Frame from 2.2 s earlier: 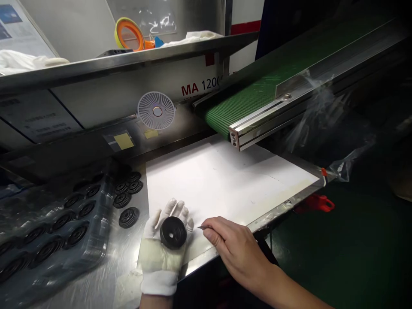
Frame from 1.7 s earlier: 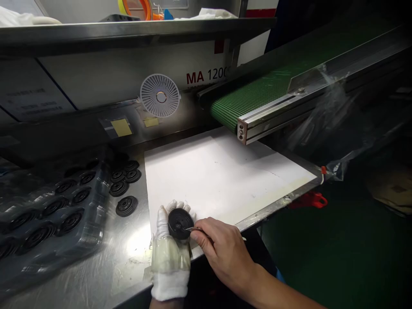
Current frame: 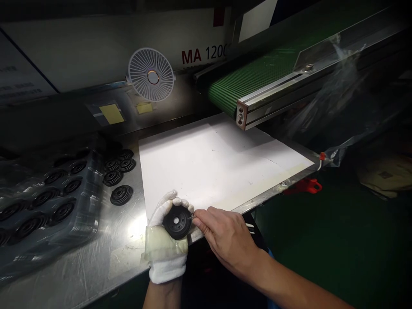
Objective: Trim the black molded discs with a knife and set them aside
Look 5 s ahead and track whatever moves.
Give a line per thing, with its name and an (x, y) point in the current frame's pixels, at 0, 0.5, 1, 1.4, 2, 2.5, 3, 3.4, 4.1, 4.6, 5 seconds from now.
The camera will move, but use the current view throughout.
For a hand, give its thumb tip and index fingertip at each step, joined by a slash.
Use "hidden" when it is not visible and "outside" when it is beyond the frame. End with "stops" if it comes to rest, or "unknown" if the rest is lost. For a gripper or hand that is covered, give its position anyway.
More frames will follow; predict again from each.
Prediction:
white utility knife: (221, 222) (216, 228) (217, 225) (219, 223) (216, 227) (214, 232) (215, 229) (216, 222) (214, 230) (218, 226) (213, 233)
left hand: (171, 203)/(171, 194) (165, 203)/(167, 189) (164, 197)/(166, 192) (165, 196)/(167, 192) (165, 198)/(166, 190) (166, 197)/(165, 192) (165, 197)/(164, 192) (164, 201)/(168, 188) (166, 197)/(165, 191) stops
right hand: (197, 219)/(200, 224) (193, 225)/(195, 230) (194, 222)/(197, 228) (194, 222)/(196, 228) (192, 224)/(192, 227) (189, 228)/(189, 229) (190, 225)/(191, 228) (195, 220)/(193, 220) (192, 224)/(191, 223) (195, 218)/(193, 217) (191, 226)/(189, 227)

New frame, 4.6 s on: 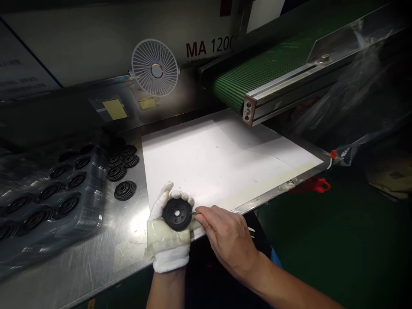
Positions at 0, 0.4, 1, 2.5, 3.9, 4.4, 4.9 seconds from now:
white utility knife: (222, 223) (218, 231) (220, 224) (219, 227) (218, 227) (219, 229) (223, 221)
left hand: (168, 193)/(169, 186) (166, 192)/(166, 187) (169, 195)/(172, 182) (169, 196)/(170, 186) (154, 196)/(161, 187) (157, 197)/(156, 191) (164, 197)/(165, 188)
right hand: (200, 215)/(197, 214) (195, 223)/(193, 224) (196, 219)/(195, 218) (197, 221)/(194, 216) (194, 221)/(194, 227) (194, 224)/(194, 229) (198, 220)/(196, 224)

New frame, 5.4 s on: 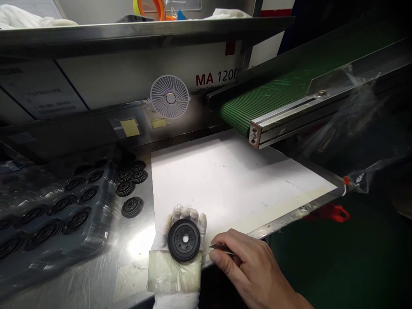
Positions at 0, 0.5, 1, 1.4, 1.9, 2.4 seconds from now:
black molded disc: (184, 240) (186, 242) (196, 243) (197, 250) (200, 254) (198, 258)
white utility knife: (230, 252) (230, 248) (264, 243) (338, 236) (304, 258) (270, 267)
left hand: (176, 222)/(175, 208) (181, 222)/(180, 210) (182, 228)/(193, 209) (188, 224)/(205, 219) (192, 225)/(199, 219) (184, 230)/(191, 227)
right hand: (214, 251)/(216, 252) (215, 249)/(215, 252) (256, 224)/(245, 207) (286, 226)/(272, 190) (257, 253)/(250, 244) (221, 255)/(219, 252)

